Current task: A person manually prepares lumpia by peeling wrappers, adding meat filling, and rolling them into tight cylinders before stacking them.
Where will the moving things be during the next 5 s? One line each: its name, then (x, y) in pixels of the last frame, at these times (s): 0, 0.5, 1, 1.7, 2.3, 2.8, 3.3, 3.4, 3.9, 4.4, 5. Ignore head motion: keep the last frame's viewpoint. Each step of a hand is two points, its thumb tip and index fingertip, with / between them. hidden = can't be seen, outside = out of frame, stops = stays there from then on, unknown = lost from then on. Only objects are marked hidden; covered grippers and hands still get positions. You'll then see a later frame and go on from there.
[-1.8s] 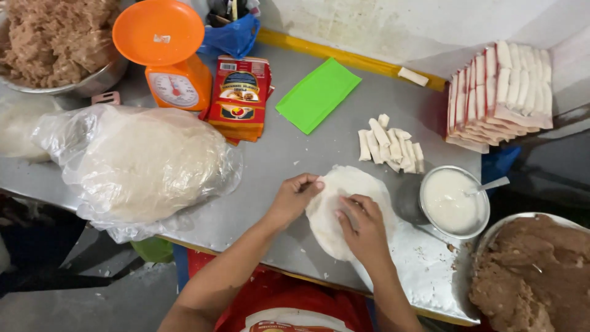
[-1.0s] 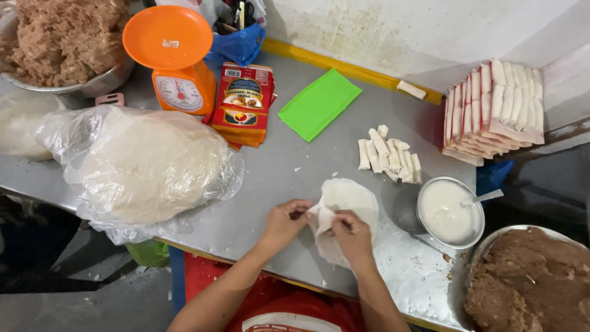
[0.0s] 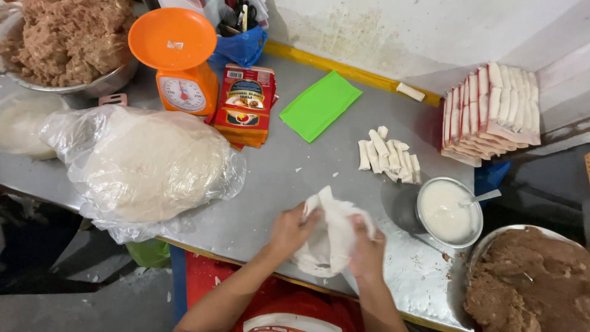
thin white lumpia wrapper: (339, 232) (360, 178) (347, 214) (331, 223) stops
thin white lumpia wrapper: (318, 231) (224, 159) stops
metal fork: (528, 277) (528, 277) (528, 277) (528, 277) (528, 277) (535, 274) (541, 272) (539, 271) (510, 267) (352, 238) (338, 237)
portion of brown meat filling: hidden hidden hidden hidden hidden hidden hidden hidden (480, 259) (331, 238) (325, 236)
left hand: (319, 212)/(312, 216) (230, 159)/(200, 133) (334, 254)/(334, 241) (315, 253)/(327, 248) (315, 253)/(326, 249) (317, 252)/(325, 248) (316, 254)/(328, 249) (316, 253)/(328, 249) (319, 255)/(324, 248) (320, 256)/(321, 253) (318, 255)/(321, 254)
right hand: (355, 217)/(351, 215) (373, 201)/(370, 197) (438, 223)/(451, 216) (339, 208)/(348, 185) (330, 207)/(334, 184) (496, 301)/(504, 288) (561, 323)/(563, 298) (565, 299)/(565, 299) (543, 295)/(512, 278) (390, 253)/(358, 242) (383, 259)/(353, 240)

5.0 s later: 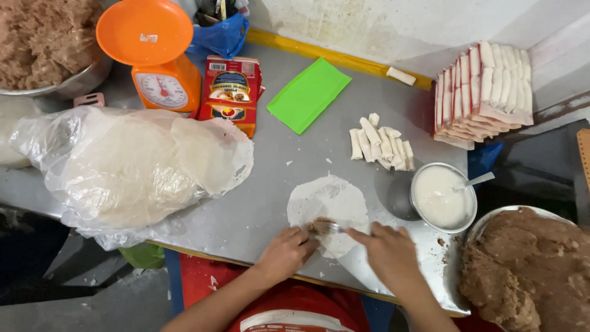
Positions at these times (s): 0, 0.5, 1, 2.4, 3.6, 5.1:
thin white lumpia wrapper: (327, 215) (327, 215) (334, 201) (316, 211) (324, 206) (342, 131)
thin white lumpia wrapper: (213, 156) (213, 156) (213, 156) (213, 156) (213, 156) (288, 170)
metal fork: (332, 228) (355, 207) (532, 274) (532, 274) hidden hidden
left hand: (313, 246)/(316, 245) (314, 243)/(320, 243) (326, 219)/(334, 201) (283, 234)/(298, 218) (322, 212)/(318, 210) (300, 198)/(302, 197)
right hand: (378, 246)/(348, 230) (399, 231)/(377, 218) (394, 227)/(390, 217) (322, 251)/(311, 230) (325, 218)/(327, 212) (305, 215)/(319, 170)

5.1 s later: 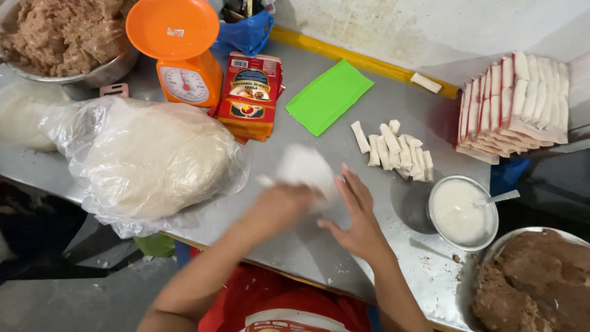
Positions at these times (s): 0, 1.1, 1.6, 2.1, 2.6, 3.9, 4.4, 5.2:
thin white lumpia wrapper: (304, 173) (332, 219) stops
metal fork: hidden hidden hidden hidden (530, 265) (497, 257) (516, 270) (552, 293)
left hand: (315, 203)/(316, 201) (329, 267)/(333, 253) (318, 258)/(334, 246) (334, 261)/(337, 250) (333, 260)/(340, 251) (327, 255)/(334, 251) stops
right hand: (318, 220)/(336, 176) (336, 217)/(339, 190) (421, 238)/(463, 211) (555, 287)/(562, 296) (532, 277)/(537, 276) (539, 273)/(528, 274) (515, 283)/(511, 284) (469, 260)/(463, 257)

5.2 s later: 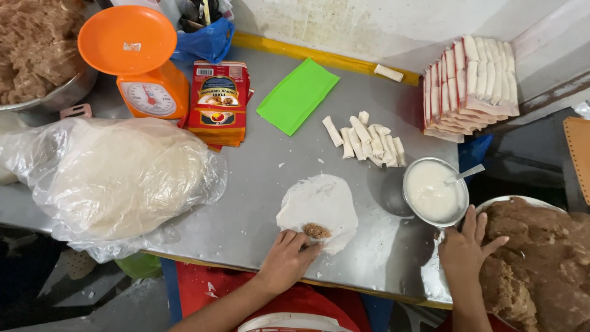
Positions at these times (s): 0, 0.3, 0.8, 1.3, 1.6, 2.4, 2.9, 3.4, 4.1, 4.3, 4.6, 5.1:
thin white lumpia wrapper: (317, 213) (317, 213) (317, 213) (318, 212) (329, 204) (322, 201) (322, 197) (319, 195) (320, 192) (323, 189) (325, 184) (327, 175)
left hand: (313, 249)/(320, 246) (314, 250)/(320, 245) (315, 250)/(320, 245) (316, 248)/(319, 249) (323, 203)/(318, 187) (311, 224)/(316, 210) (291, 219)/(299, 210) (308, 222)/(321, 205) (316, 202)/(315, 199) (319, 196)/(316, 198) (320, 178)/(313, 178) (320, 178)/(320, 175)
right hand: (449, 236)/(444, 234) (447, 253)/(434, 238) (447, 265)/(439, 259) (323, 271)/(336, 233) (356, 224)/(362, 221) (356, 235)/(342, 216) (360, 225)/(344, 210) (322, 229)/(328, 208) (328, 205)/(323, 203) (327, 199)/(327, 199) (334, 179)/(333, 179) (333, 176)/(327, 172)

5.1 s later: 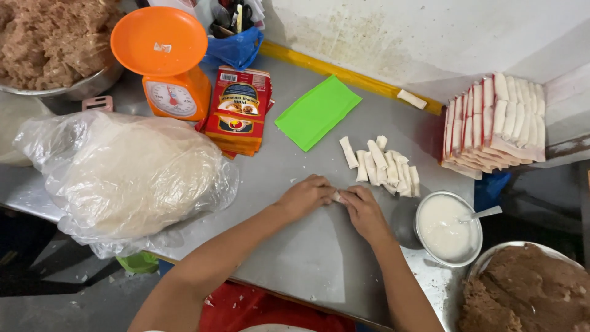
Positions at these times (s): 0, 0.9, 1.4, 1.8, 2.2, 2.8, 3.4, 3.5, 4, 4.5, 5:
thin white lumpia wrapper: (348, 152) (348, 152) (348, 152) (348, 152) (348, 152) (347, 152) (300, 230) (297, 230) (295, 238) stops
thin white lumpia wrapper: (337, 196) (429, 137) stops
green plastic sheet: (318, 113) (318, 113) (318, 113) (320, 113) (319, 140) (313, 217) (313, 217) (313, 217) (313, 217) (313, 217) (319, 222)
white rolled lumpia: hidden hidden hidden (396, 161) (415, 161) (299, 234) (276, 201) (282, 206) (297, 219) (301, 231) (302, 231)
white rolled lumpia: hidden hidden hidden hidden hidden hidden hidden hidden (375, 156) (377, 154) (303, 222)
left hand: (331, 199)/(331, 196) (171, 169)/(135, 145) (198, 188)/(188, 165) (322, 156)/(320, 141) (291, 175)/(290, 172) (293, 245)/(298, 226) (272, 210)/(272, 197) (277, 214)/(276, 200) (292, 225)/(296, 215) (297, 248)/(300, 227) (296, 244)/(304, 220)
right hand: (344, 199)/(339, 193) (311, 227)/(309, 207) (344, 271)/(348, 248) (391, 166)/(401, 154) (428, 179)/(431, 166) (341, 173)/(347, 160) (312, 235)/(307, 221) (310, 237)/(305, 226) (307, 237)/(301, 233) (372, 161)/(386, 152) (341, 203)/(335, 200)

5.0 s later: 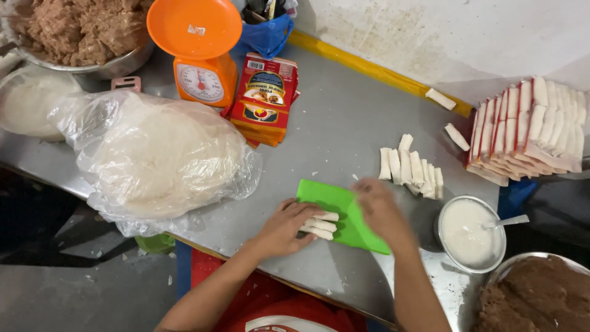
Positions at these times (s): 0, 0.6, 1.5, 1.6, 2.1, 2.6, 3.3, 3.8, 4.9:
thin white lumpia wrapper: (316, 231) (317, 233) (320, 238) (320, 238) (319, 238) (309, 236) (302, 232) stops
white rolled lumpia: (320, 224) (320, 226) (322, 230) (322, 230) (322, 230) (311, 226) (302, 222) stops
white rolled lumpia: (324, 216) (322, 220) (322, 222) (323, 221) (323, 221) (312, 218) (302, 214) stops
white rolled lumpia: hidden (324, 206) (324, 213) (325, 214) (324, 214) (312, 209) (304, 205) stops
white rolled lumpia: hidden (399, 167) (325, 205) (325, 205) (324, 206) (311, 200) (307, 197) stops
white rolled lumpia: (384, 163) (384, 163) (384, 163) (369, 163) (323, 197) (310, 191) stops
white rolled lumpia: hidden hidden (384, 166) (384, 166) (384, 166) (384, 166) (375, 201) (348, 242) (347, 244)
white rolled lumpia: hidden hidden (406, 180) (406, 180) (406, 180) (406, 180) (416, 185) (351, 231) (352, 235)
white rolled lumpia: hidden hidden hidden hidden (409, 175) (409, 175) (409, 175) (409, 175) (351, 227)
left hand: (316, 237)/(324, 214) (326, 242)/(325, 215) (327, 247)/(327, 202) (326, 245)/(325, 200) (328, 247)/(324, 204) (307, 201)/(290, 168) (362, 206)/(369, 197) (337, 237)/(341, 242) (347, 249)/(349, 222)
right hand: (361, 199)/(356, 195) (340, 214)/(338, 202) (354, 189)/(356, 179) (362, 176)/(376, 168) (341, 196)/(328, 187) (322, 202)/(333, 176) (414, 198)/(423, 187) (370, 238)/(354, 228) (407, 183)/(408, 185)

